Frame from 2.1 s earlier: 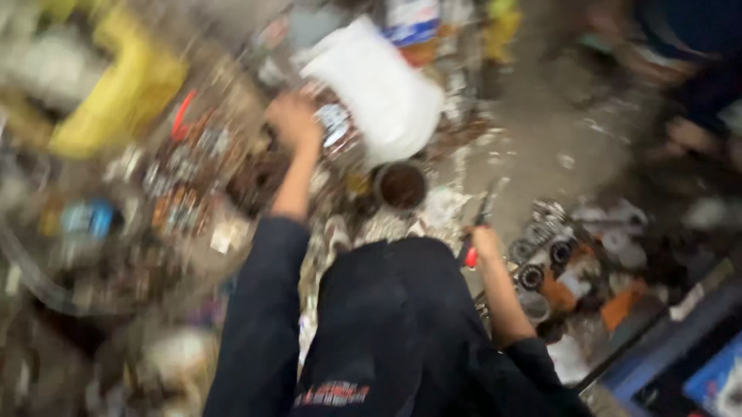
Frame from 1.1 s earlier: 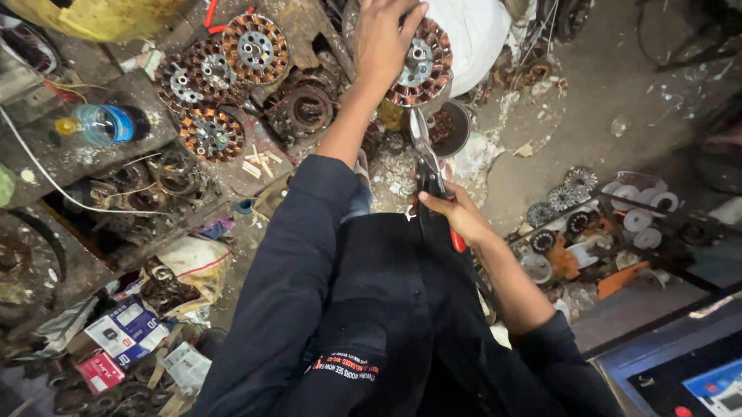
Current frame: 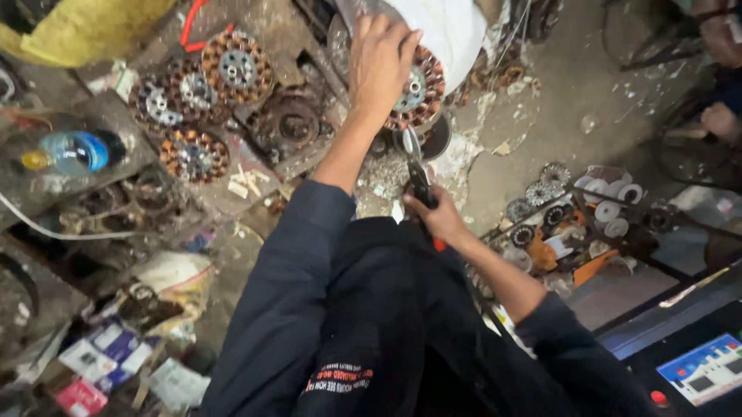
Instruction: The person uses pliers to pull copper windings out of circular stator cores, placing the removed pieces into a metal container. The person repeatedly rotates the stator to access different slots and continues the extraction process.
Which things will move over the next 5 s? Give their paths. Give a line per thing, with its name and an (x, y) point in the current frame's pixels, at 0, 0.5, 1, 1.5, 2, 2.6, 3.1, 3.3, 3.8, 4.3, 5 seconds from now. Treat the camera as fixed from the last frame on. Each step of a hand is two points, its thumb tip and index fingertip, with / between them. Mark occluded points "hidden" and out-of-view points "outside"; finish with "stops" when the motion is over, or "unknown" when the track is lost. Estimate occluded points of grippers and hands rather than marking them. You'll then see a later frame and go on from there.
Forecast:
copper-wound circular stator: (408, 88) (421, 90) (411, 92) (421, 72) (417, 60) (385, 76) (390, 76) (388, 78) (392, 71) (394, 76) (397, 81)
snips with black and red handles: (419, 180) (426, 179) (422, 181) (436, 165) (510, 203) (496, 182) (428, 175) (420, 173) (429, 157) (431, 159) (424, 160)
left hand: (420, 37)/(409, 36) (428, 41)/(414, 41) (425, 37)/(412, 38) (433, 21)/(424, 17) (427, 16)/(414, 10) (399, 30)/(387, 30) (398, 24)/(387, 25) (400, 25)/(388, 26) (403, 18)/(390, 21) (405, 24)/(394, 23) (409, 25)/(397, 28)
right hand: (404, 199)/(408, 197) (408, 195)/(416, 193) (409, 192)/(415, 196) (424, 190)/(434, 176) (493, 201)/(492, 203) (478, 198)/(481, 194) (417, 194)/(420, 190) (411, 190)/(416, 191) (413, 175)/(420, 172) (417, 178)/(415, 178) (412, 178)/(421, 186)

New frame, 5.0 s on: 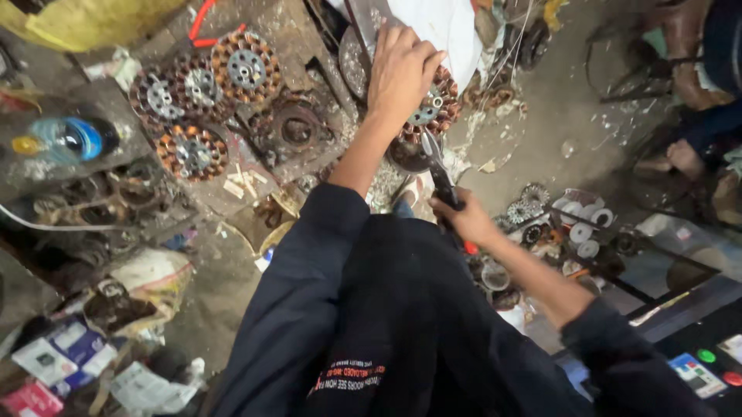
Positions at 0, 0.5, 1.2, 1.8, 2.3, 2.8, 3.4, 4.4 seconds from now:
copper-wound circular stator: (424, 104) (420, 103) (430, 108) (489, 153) (496, 163) (464, 117) (429, 164) (363, 126)
snips with black and red handles: (442, 182) (450, 183) (471, 194) hidden hidden hidden (538, 292) hidden
left hand: (443, 50)/(428, 51) (449, 45)/(438, 45) (444, 57)/(433, 55) (517, 88)/(497, 85) (532, 113)/(514, 101) (492, 66)/(470, 56) (456, 107)/(446, 96) (347, 288)/(349, 281)
right hand: (430, 199)/(437, 208) (434, 197)/(447, 201) (458, 210)/(467, 199) (525, 276)/(532, 267) (557, 263)/(562, 252) (535, 243)/(539, 231) (513, 274)/(523, 255) (231, 48)/(214, 37)

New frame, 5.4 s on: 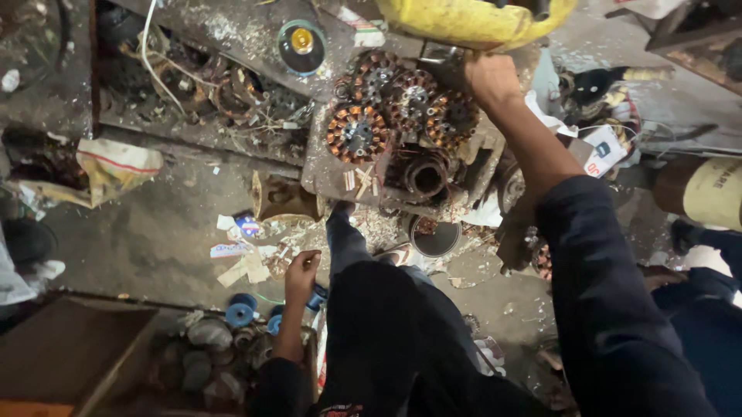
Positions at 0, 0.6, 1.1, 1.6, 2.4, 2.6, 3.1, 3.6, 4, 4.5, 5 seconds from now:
copper-wound circular stator: (543, 255) (543, 255) (543, 255) (543, 255) (543, 255) (543, 255) (606, 172) (607, 171) (595, 157) (646, 135) (581, 139)
orange-handled long-nose pliers: (450, 63) (601, 55) (705, 149) (707, 233) (664, 316) (578, 337) (578, 325) (587, 321) (560, 319) (558, 301) (539, 293)
left hand: (317, 253)/(317, 250) (455, 108)/(451, 76) (549, 149)/(559, 145) (551, 191)/(561, 191) outside (624, 27)/(623, 0) (513, 115)/(499, 116) (520, 125)/(503, 123) (501, 111)/(500, 111) (529, 85)/(530, 67) (503, 160)/(525, 149)
right hand: (473, 70)/(477, 70) (532, 79)/(543, 66) (582, 157)/(585, 152) (589, 211)/(603, 208) (575, 273)/(565, 264) (529, 307)/(523, 300) (528, 303)/(520, 298) (530, 293)/(522, 285) (518, 303)/(513, 299) (526, 294)/(521, 288) (512, 289)/(505, 281)

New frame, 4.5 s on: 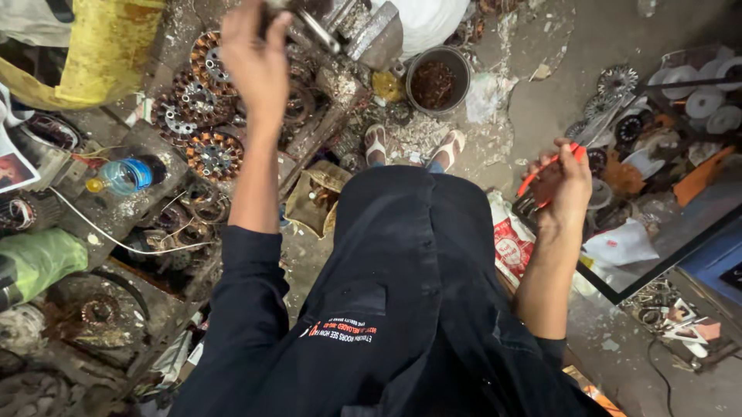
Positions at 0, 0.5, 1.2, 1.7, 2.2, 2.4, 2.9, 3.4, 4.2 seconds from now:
copper-wound circular stator: (292, 14) (337, 23) (331, 53) (340, 60) (347, 53) (350, 53) (352, 49) (356, 39) (350, 67)
orange-handled long-nose pliers: (566, 156) (535, 171) (509, 144) (446, 136) (408, 115) (410, 113) (408, 115) (414, 114) (404, 130)
left hand: (285, 19)/(270, 4) (373, 77)/(367, 53) (328, 27)/(321, 18) (369, 3)/outside (376, 1)/(370, 1) (379, 2)/(372, 3) (380, 0)/(373, 4) (388, 2)/outside (373, 6)/(356, 20)
right hand: (568, 148)/(560, 143) (540, 161)/(528, 157) (512, 149)/(504, 144) (443, 140)/(446, 125) (410, 129)/(414, 115) (416, 127)/(422, 117) (415, 128)/(416, 112) (420, 130)/(421, 114) (401, 140)/(405, 131)

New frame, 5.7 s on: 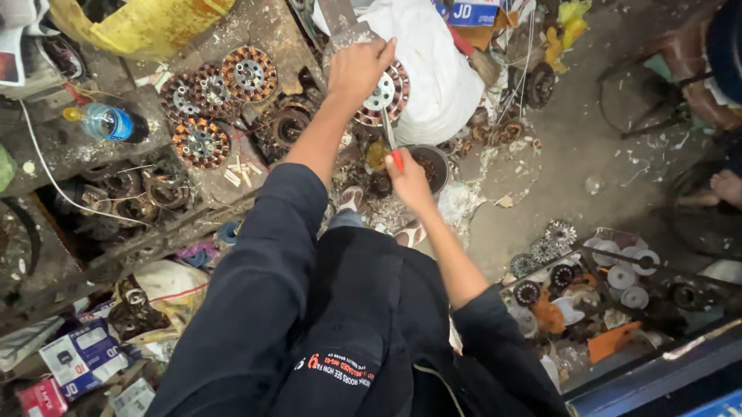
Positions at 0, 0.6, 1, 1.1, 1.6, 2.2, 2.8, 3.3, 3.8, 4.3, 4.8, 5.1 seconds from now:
orange-handled long-nose pliers: (394, 152) (393, 151) (394, 146) (397, 154) (388, 156) (388, 159) (400, 147) (408, 146) (399, 146) (401, 143) (403, 153) (438, 204)
left hand: (397, 45)/(383, 59) (393, 43)/(381, 56) (391, 41)/(380, 54) (391, 41)/(379, 53) (397, 40)/(384, 56) (401, 47)/(388, 59) (397, 38)/(385, 51) (412, 47)/(394, 57) (403, 42)/(387, 50) (393, 39)/(381, 44) (380, 40)/(369, 48) (361, 46)/(351, 53)
right hand: (387, 159)/(389, 161) (391, 155)/(397, 148) (389, 151)/(395, 150) (390, 160)/(389, 159) (386, 161)/(372, 164) (378, 163)/(380, 166) (394, 155)/(402, 149) (406, 154)/(411, 147) (397, 154)/(401, 147) (408, 158)/(409, 148) (408, 163)/(410, 147) (436, 222)/(439, 211)

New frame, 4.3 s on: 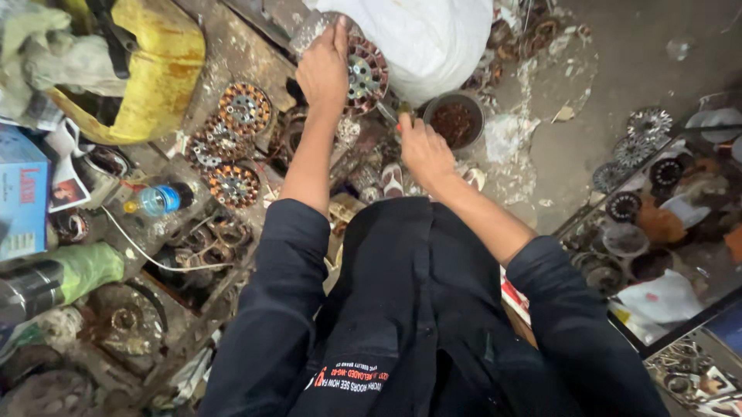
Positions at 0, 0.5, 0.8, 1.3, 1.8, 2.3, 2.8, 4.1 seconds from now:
orange-handled long-nose pliers: (397, 123) (402, 132) (463, 166) (483, 188) (402, 135) (398, 128) (393, 139) (404, 126)
left hand: (345, 22)/(338, 31) (332, 29)/(328, 41) (321, 41)/(315, 52) (331, 52)/(327, 66) (341, 34)/(335, 44) (343, 33)/(339, 49) (345, 32)/(339, 46) (336, 28)/(332, 41)
right hand: (409, 135)/(407, 125) (411, 140)/(407, 123) (467, 185)/(466, 172) (469, 185)/(472, 182) (403, 141)/(408, 135) (401, 133)/(407, 128) (395, 139)/(398, 131) (398, 138)/(399, 121)

